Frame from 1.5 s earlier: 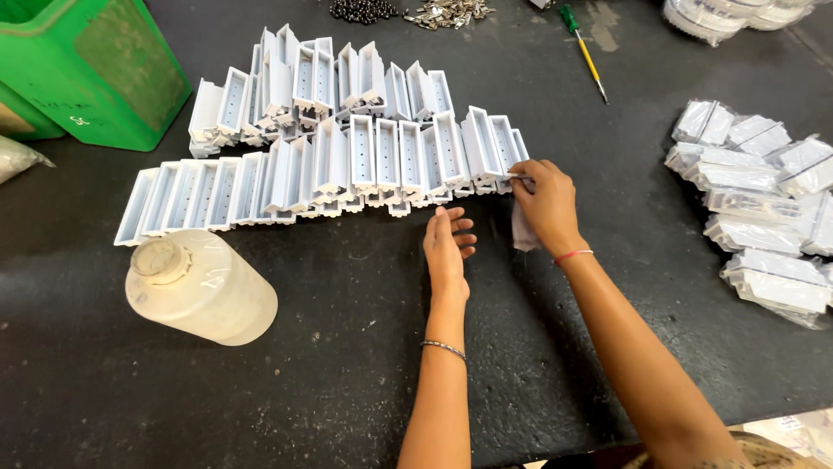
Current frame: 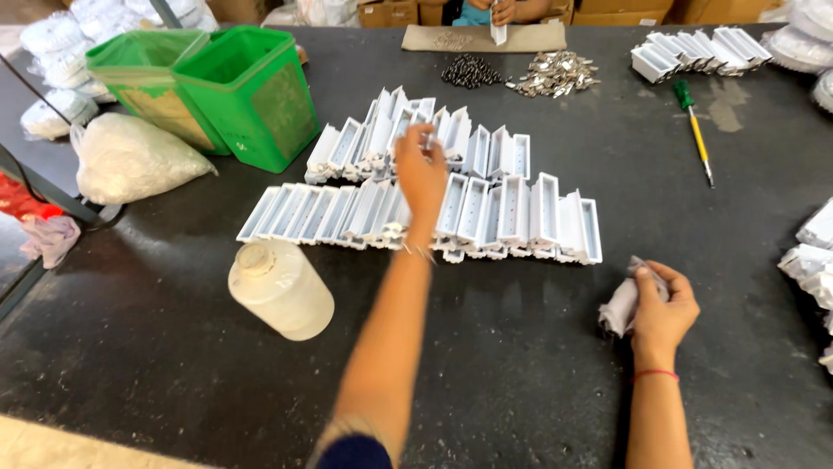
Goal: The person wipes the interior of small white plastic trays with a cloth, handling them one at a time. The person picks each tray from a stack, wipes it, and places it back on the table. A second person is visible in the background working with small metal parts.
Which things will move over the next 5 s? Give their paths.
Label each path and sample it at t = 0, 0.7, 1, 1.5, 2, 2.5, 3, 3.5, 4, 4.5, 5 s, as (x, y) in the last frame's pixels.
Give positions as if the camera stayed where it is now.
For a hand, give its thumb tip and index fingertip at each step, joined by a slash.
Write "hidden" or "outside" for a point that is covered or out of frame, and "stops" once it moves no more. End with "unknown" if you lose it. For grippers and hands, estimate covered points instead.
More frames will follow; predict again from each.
grey wiping cloth: (622, 302) (611, 306) (611, 303) (613, 305) (609, 306) stops
pair of white plastic trays: (415, 117) (419, 116) (451, 138) (456, 376) stops
pair of white plastic trays: (452, 133) (452, 133) (452, 133) (452, 133) (452, 133) (452, 131) (537, 319) (505, 397) (497, 396) stops
pair of white plastic trays: hidden hidden hidden hidden hidden hidden (462, 151) (462, 151) (455, 140) (457, 120) (413, 309)
left hand: (435, 147)/(430, 135) (404, 118)/(404, 119) (431, 172)/(422, 161) (457, 353)/(436, 344) (431, 132)/(418, 129) (444, 134)/(434, 132) (509, 328)/(494, 323) (507, 384)/(482, 381) (442, 141)/(440, 140) (451, 130)/(444, 132) (394, 314)/(385, 310)
right hand: (642, 269)/(649, 265) (632, 268)/(637, 263) (634, 268)/(640, 264) (633, 268)/(639, 263) (629, 268)/(634, 263) stops

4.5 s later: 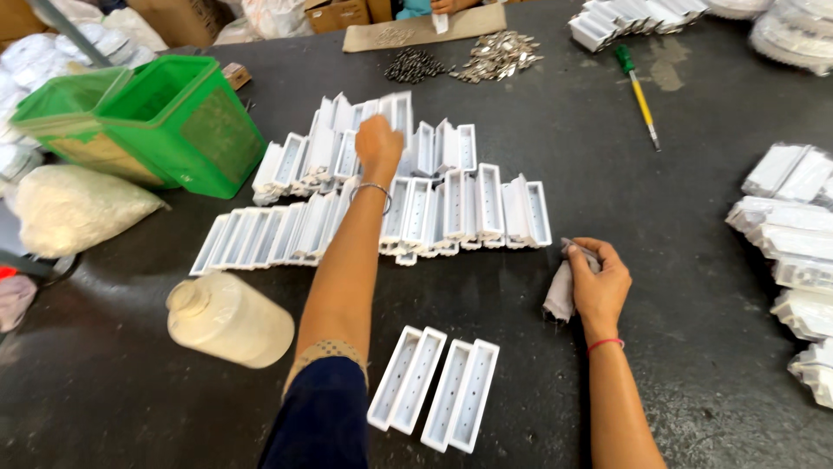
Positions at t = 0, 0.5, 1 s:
pair of white plastic trays: (394, 121) (357, 324) (358, 375)
left hand: (395, 131)/(388, 134) (354, 327)/(344, 324) (359, 323)/(355, 323)

